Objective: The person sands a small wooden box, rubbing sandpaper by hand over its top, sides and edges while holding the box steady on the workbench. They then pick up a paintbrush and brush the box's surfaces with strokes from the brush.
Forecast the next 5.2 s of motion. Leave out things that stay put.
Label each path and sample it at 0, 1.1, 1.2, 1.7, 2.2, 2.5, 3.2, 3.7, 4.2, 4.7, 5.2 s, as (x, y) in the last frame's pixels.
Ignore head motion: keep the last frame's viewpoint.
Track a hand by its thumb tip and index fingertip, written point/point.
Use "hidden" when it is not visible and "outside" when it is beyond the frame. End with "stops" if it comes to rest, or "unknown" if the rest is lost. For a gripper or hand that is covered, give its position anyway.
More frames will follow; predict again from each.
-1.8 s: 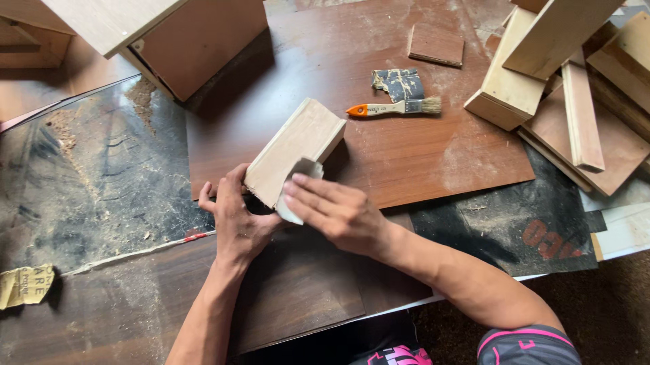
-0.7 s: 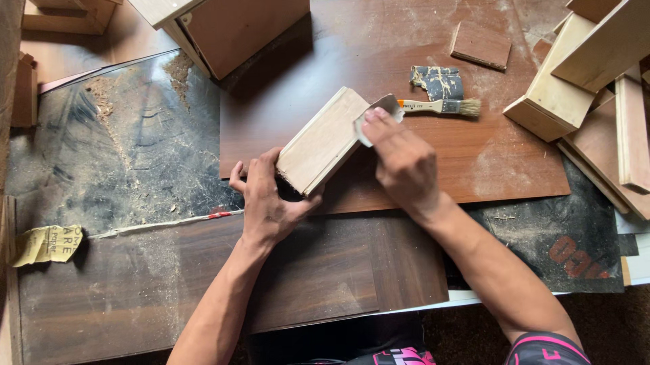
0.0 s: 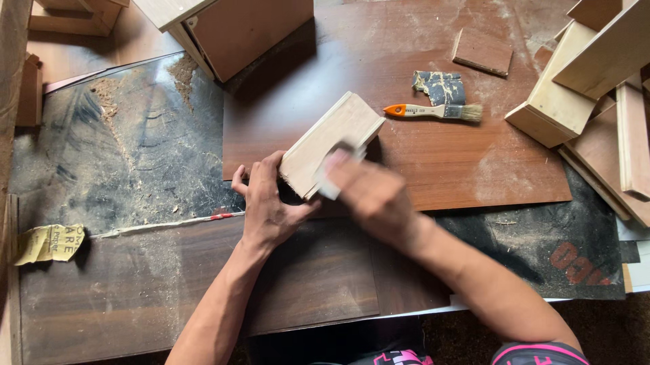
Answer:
folded maroon sandpaper with pale backing: (337, 169) (343, 168) (319, 193) (339, 175) (376, 126) (318, 189) (364, 142) (339, 171) (327, 181) (348, 159) (368, 131)
left hand: (323, 205)/(286, 154) (326, 204)/(286, 154) (319, 193)/(288, 151) (323, 206)/(285, 155) (321, 201)/(285, 154) (323, 199)/(285, 153) (321, 200)/(284, 151) (323, 201)/(281, 152) (315, 199)/(282, 152) stops
right hand: (351, 174)/(336, 164) (350, 178)/(339, 164) (330, 198)/(319, 186) (344, 179)/(333, 168) (369, 150)/(349, 137) (334, 192)/(322, 179) (366, 159)/(352, 144) (356, 172)/(339, 157) (340, 183)/(328, 171) (357, 167)/(341, 158) (367, 154)/(350, 141)

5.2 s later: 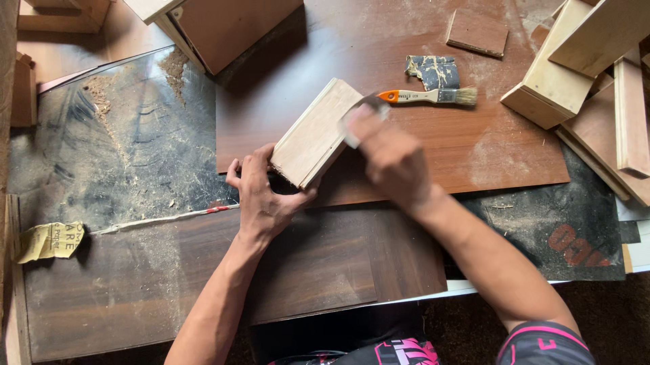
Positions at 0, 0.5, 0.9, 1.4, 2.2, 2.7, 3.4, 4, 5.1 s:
small wooden box: (319, 133) (318, 133) (319, 135) (317, 135) (318, 136) (325, 154) (325, 154) (336, 146) (346, 154)
folded maroon sandpaper with pale backing: (363, 120) (365, 112) (355, 130) (352, 128) (381, 107) (428, 127) (411, 130) (368, 116) (333, 94)
left hand: (315, 192)/(277, 147) (316, 191)/(277, 148) (316, 193)/(277, 149) (315, 194)/(275, 150) (311, 193)/(271, 150) (329, 240)/(293, 150) (326, 229)/(295, 120) (335, 131)/(306, 88) (343, 140)/(308, 104)
right hand: (363, 143)/(345, 131) (370, 123)/(347, 114) (371, 132)/(351, 121) (368, 128)/(349, 119) (388, 103)/(374, 96) (446, 107)/(411, 96) (416, 112)/(402, 107) (356, 125)/(351, 105) (331, 111)/(322, 91)

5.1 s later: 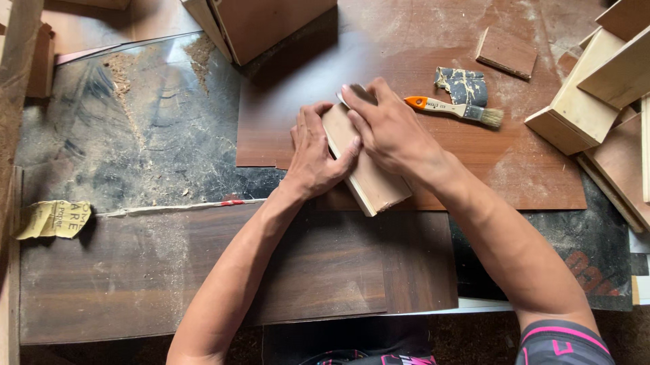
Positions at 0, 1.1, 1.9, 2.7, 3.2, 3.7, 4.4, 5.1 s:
small wooden box: (365, 159) (365, 160) (367, 161) (369, 166) (365, 165) (363, 164) (361, 134) (374, 124)
folded maroon sandpaper with pale backing: (355, 97) (364, 112) (350, 100) (370, 129) (371, 135) (380, 134) (458, 143) (419, 138)
left hand: (359, 144)/(327, 105) (360, 151)/(330, 109) (358, 152)/(327, 108) (363, 159)/(338, 112) (361, 155)/(335, 112) (357, 151)/(330, 106) (327, 170)/(292, 83) (355, 172)/(324, 121)
right hand: (351, 114)/(343, 93) (364, 131)/(352, 106) (351, 113)/(341, 90) (375, 142)/(367, 115) (378, 149)/(371, 123) (381, 146)/(374, 118) (444, 145)/(444, 121) (405, 153)/(401, 129)

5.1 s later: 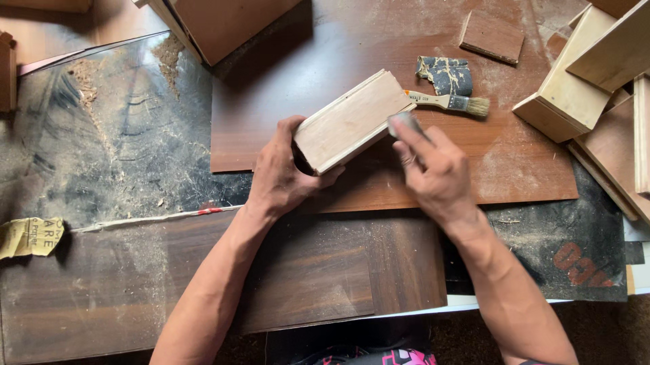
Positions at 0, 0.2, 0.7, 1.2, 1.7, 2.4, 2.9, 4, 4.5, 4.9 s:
small wooden box: (353, 122) (358, 125) (360, 127) (366, 126) (364, 123) (330, 99) (374, 124) (374, 132) stops
folded maroon sandpaper with pale backing: (405, 132) (374, 148) (408, 134) (367, 168) (376, 155) (408, 146) (355, 153) (397, 123) (351, 156) (345, 163)
left hand: (341, 170)/(306, 119) (341, 171)/(310, 121) (344, 173)/(314, 125) (343, 176)/(318, 124) (348, 171)/(316, 124) (322, 147)/(279, 100) (349, 180)/(334, 132) (349, 177)/(332, 135) (349, 187)/(335, 135) (349, 185)/(331, 136)
right hand: (391, 148)/(386, 124) (386, 156)/(380, 136) (411, 152)/(385, 128) (387, 176)/(363, 157) (378, 165)/(360, 157) (396, 162)/(396, 138) (384, 168)/(362, 152) (389, 151)/(382, 123) (372, 173)/(359, 153) (365, 182)/(351, 161)

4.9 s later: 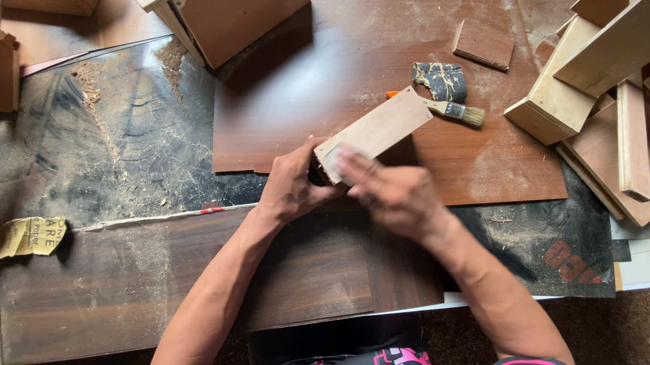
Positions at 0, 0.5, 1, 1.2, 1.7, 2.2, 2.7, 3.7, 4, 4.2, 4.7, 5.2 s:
small wooden box: (373, 135) (367, 132) (376, 128) (366, 129) (352, 109) (363, 115) (362, 119) (350, 112) (347, 113) (348, 110) (345, 113) (341, 115)
folded maroon sandpaper with pale backing: (343, 164) (400, 104) (320, 152) (407, 95) (377, 104) (372, 114) (359, 128) (372, 109) (369, 109) (323, 155) (336, 135) (369, 108)
left hand: (347, 186)/(329, 139) (347, 175)/(331, 135) (341, 175)/(333, 141) (346, 172)/(321, 120) (343, 171)/(314, 119) (345, 171)/(318, 118) (345, 166)/(318, 118) (340, 163)/(310, 118) (336, 165)/(306, 120) (332, 156)/(304, 119) (335, 164)/(303, 119) (332, 162)/(303, 121)
right hand: (363, 183)/(350, 162) (380, 121)/(370, 97) (328, 163)/(313, 128) (400, 116)/(392, 98) (375, 130)/(370, 105) (379, 135)/(360, 113) (382, 137)/(367, 119) (366, 141)/(352, 117) (357, 142)/(347, 116) (341, 163)/(329, 138) (345, 156)/(331, 135) (359, 140)/(346, 114)

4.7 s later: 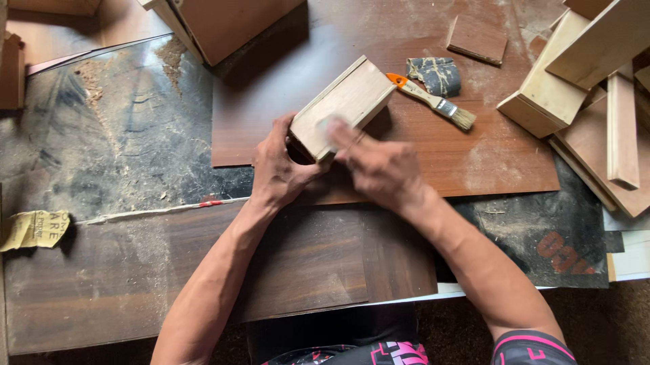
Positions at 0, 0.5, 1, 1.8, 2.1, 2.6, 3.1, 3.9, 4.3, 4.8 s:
folded maroon sandpaper with pale backing: (332, 131) (364, 104) (322, 135) (352, 110) (365, 90) (312, 116) (326, 94) (302, 120) (311, 107) (371, 61)
left hand: (331, 160)/(300, 115) (329, 158)/(300, 118) (325, 161)/(297, 117) (328, 159)/(299, 117) (328, 157)/(303, 118) (334, 155)/(282, 98) (337, 153)/(264, 92) (335, 151)/(260, 89) stops
right hand: (341, 152)/(327, 131) (355, 136)/(342, 110) (334, 150)/(322, 123) (368, 124)/(344, 110) (366, 123)/(361, 103) (338, 124)/(328, 126) (342, 110)/(326, 103) (327, 127)/(313, 114) (329, 112)/(312, 101) (358, 73)/(349, 63)

